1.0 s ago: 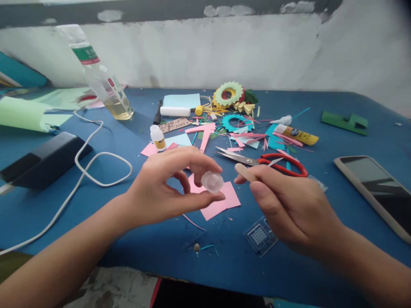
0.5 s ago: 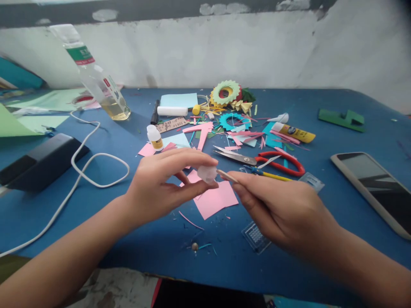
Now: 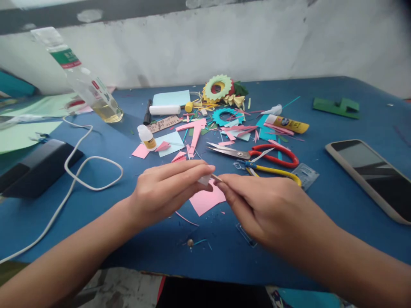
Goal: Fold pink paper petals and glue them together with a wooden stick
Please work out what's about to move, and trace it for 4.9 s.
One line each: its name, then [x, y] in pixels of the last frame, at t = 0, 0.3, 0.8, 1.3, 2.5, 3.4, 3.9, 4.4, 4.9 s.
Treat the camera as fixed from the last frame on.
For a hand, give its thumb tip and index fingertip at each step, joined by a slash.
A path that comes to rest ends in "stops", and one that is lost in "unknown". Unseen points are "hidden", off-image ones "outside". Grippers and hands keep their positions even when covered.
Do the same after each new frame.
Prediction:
small translucent white glue cap: [204, 179] [205, 177] [211, 174] [216, 182] [214, 191] [198, 186] [198, 170] [190, 193] [190, 195]
flat wooden stick: [216, 178] [216, 178] [222, 177] [222, 182] [229, 187] [208, 186] [214, 179] [225, 159] [218, 163]
folded pink paper petal: [179, 157] [179, 157] [179, 157] [179, 157] [179, 157] [179, 157] [179, 157] [179, 157] [175, 164]
left hand: [206, 183]/[214, 176] [213, 185]/[219, 173] [217, 185]/[229, 170] [221, 187]/[229, 179] [218, 206]/[221, 185] [209, 167]/[193, 201] [203, 146]/[200, 184] [191, 192]/[196, 193] [181, 168]/[181, 171]
right hand: [225, 188]/[220, 195] [230, 187]/[226, 184] [243, 196]/[226, 180] [255, 198]/[242, 205] [240, 190]/[247, 213] [219, 197]/[219, 210] [222, 186]/[230, 218] [231, 165]/[227, 189] [223, 169]/[217, 184]

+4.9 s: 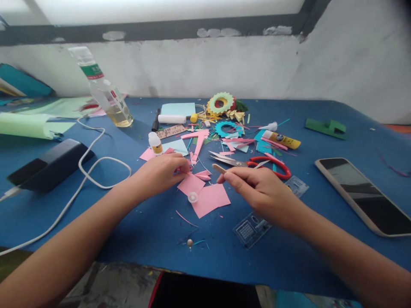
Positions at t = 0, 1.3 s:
flat wooden stick: [220, 169] [224, 162]
folded pink paper petal: [182, 169] [203, 168]
left hand: [185, 173]/[185, 176] [205, 179]/[210, 180]
right hand: [224, 175]/[218, 188] [224, 168]/[226, 183]

